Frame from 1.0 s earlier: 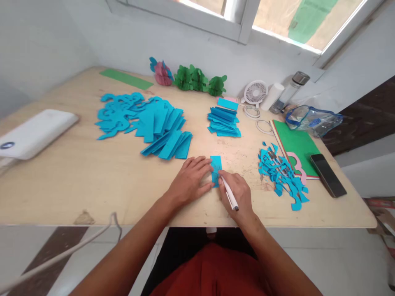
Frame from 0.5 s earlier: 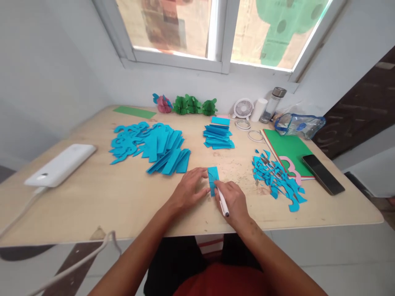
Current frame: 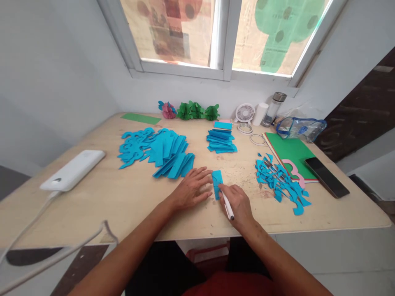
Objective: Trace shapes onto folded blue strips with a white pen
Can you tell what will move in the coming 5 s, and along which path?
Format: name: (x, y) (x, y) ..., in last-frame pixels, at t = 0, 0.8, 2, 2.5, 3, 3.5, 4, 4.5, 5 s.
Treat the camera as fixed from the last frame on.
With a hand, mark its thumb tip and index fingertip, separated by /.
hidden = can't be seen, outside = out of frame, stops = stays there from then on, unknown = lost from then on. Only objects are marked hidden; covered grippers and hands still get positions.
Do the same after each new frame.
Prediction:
white pen: (228, 206) (237, 186) (228, 175) (228, 176) (228, 178) stops
right hand: (222, 193)/(216, 188) (224, 180)/(218, 180) (216, 174)/(215, 178) (216, 174)/(215, 178) (217, 176)/(216, 180) (218, 176)/(218, 181) stops

